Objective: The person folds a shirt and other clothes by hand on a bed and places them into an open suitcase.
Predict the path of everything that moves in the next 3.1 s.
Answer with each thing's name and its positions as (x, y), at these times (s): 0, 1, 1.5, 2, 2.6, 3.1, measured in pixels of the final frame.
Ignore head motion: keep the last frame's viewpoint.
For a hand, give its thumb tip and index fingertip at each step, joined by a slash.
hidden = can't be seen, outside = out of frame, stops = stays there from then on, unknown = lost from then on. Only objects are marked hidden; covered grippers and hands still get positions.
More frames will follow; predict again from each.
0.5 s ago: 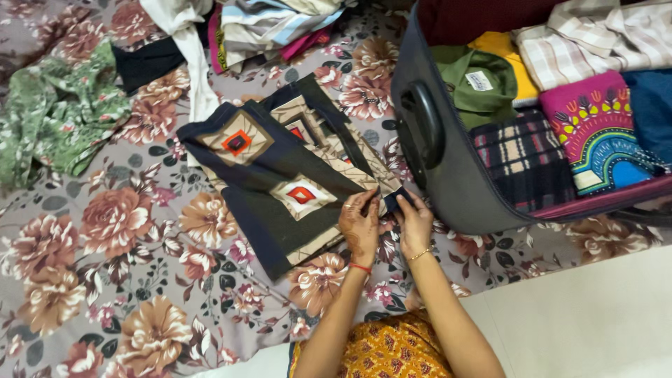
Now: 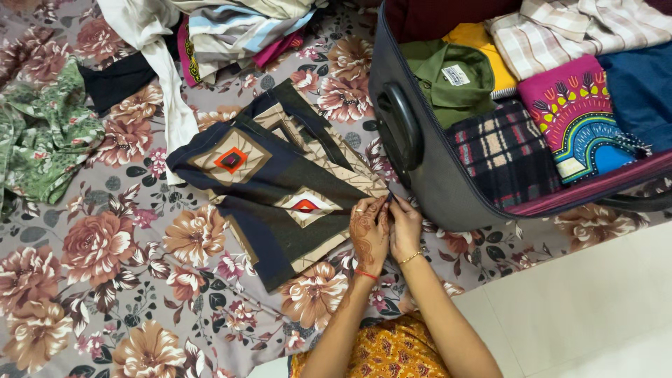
dark garment with diamond pattern: (278, 186) (282, 184) (282, 182) (291, 173) (293, 174) (283, 170)
left hand: (385, 206)/(385, 196) (250, 125)/(249, 117) (243, 115)/(236, 112) (278, 68)/(274, 63) (287, 84)/(282, 79) (195, 69)/(189, 63)
right hand: (391, 201)/(387, 192) (391, 200)/(384, 192) (389, 203)/(384, 194) (390, 203)/(386, 194) (391, 202)/(387, 193) (396, 191)/(394, 181)

